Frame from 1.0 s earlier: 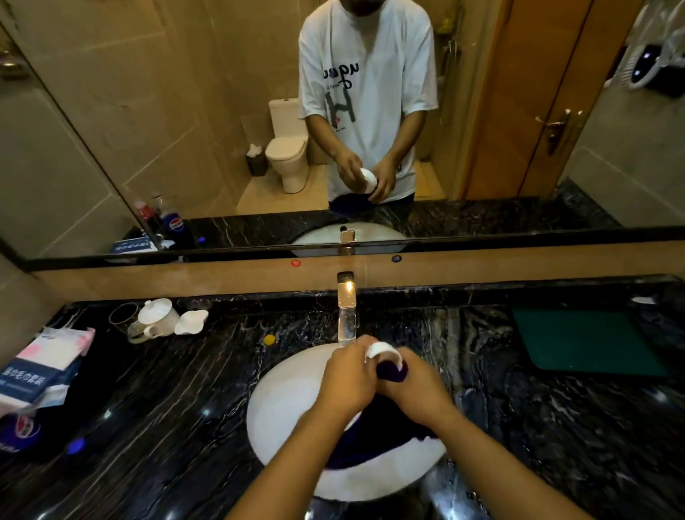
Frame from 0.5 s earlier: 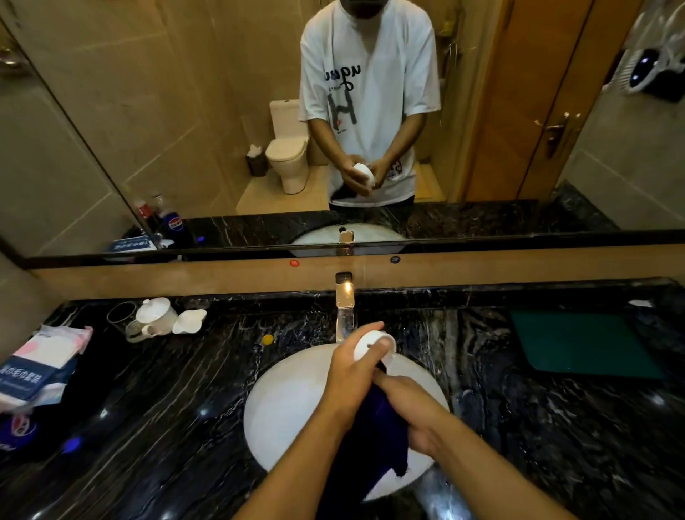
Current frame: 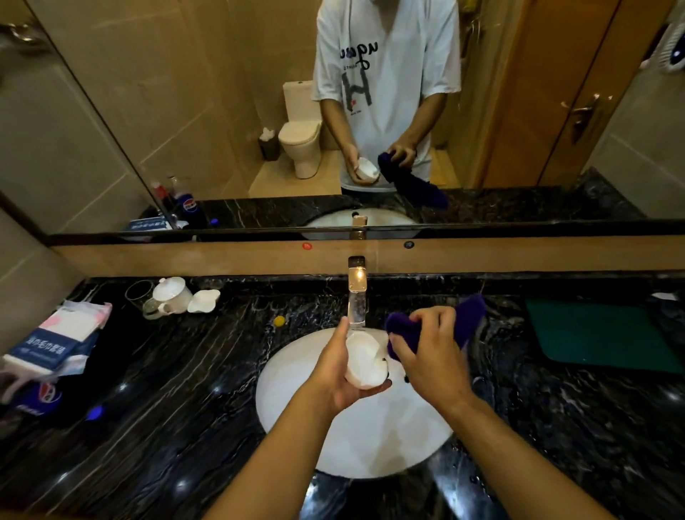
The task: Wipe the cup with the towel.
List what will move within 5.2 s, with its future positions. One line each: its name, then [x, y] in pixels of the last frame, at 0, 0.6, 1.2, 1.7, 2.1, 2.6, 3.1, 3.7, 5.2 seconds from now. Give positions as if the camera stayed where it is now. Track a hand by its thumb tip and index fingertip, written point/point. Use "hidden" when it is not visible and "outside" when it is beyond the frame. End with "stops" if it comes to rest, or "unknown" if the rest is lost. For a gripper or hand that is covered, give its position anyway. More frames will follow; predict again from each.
small white cup: [366, 360] [362, 374] [365, 349] [376, 345] [368, 327] [374, 332] [380, 325] [378, 336] [358, 322]
purple towel: [449, 323] [387, 389] [399, 366] [408, 340] [397, 338] [404, 328] [411, 330] [406, 331] [390, 346]
left hand: [351, 316]/[373, 338] [376, 327]/[390, 353] [357, 331]/[365, 329] [368, 326]/[372, 333] [359, 315]/[374, 322] [365, 328]/[380, 333] [383, 317]/[388, 319] [376, 332]/[384, 331] [347, 308]/[358, 306]
right hand: [392, 333]/[411, 322] [365, 375]/[366, 370] [396, 318]/[382, 325] [386, 343]/[387, 313] [381, 336]/[393, 312] [386, 337]/[400, 309] [390, 330]/[403, 311] [394, 348]/[395, 318] [385, 313]/[375, 307]

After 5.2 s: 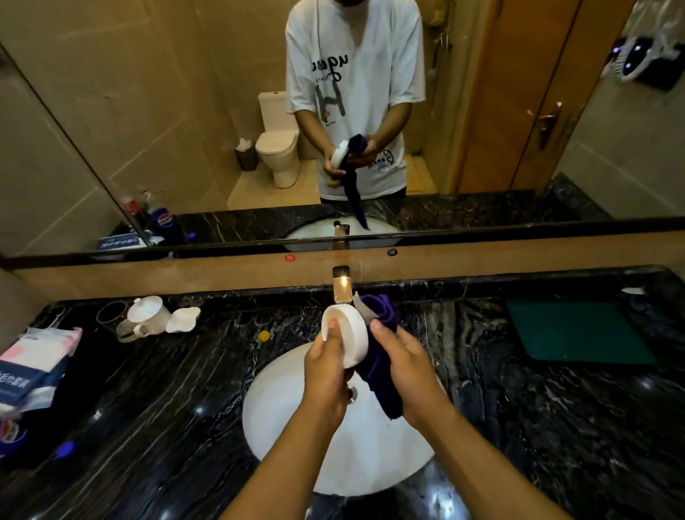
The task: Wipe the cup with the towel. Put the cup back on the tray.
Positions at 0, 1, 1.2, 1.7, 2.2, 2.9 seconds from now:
small white cup: [346, 335] [469, 331] [515, 314] [550, 307] [561, 314] [555, 323]
purple towel: [380, 359] [535, 323] [594, 294] [611, 305] [624, 308] [624, 308]
left hand: [334, 321]/[345, 318] [463, 326]/[467, 320] [513, 314]/[511, 307] [548, 306]/[545, 301] [556, 311]/[556, 309] [538, 317]/[536, 316]
right hand: [373, 325]/[362, 319] [540, 305]/[535, 290] [596, 278]/[596, 264] [611, 311]/[612, 301] [594, 308]/[587, 309] [575, 324]/[566, 318]

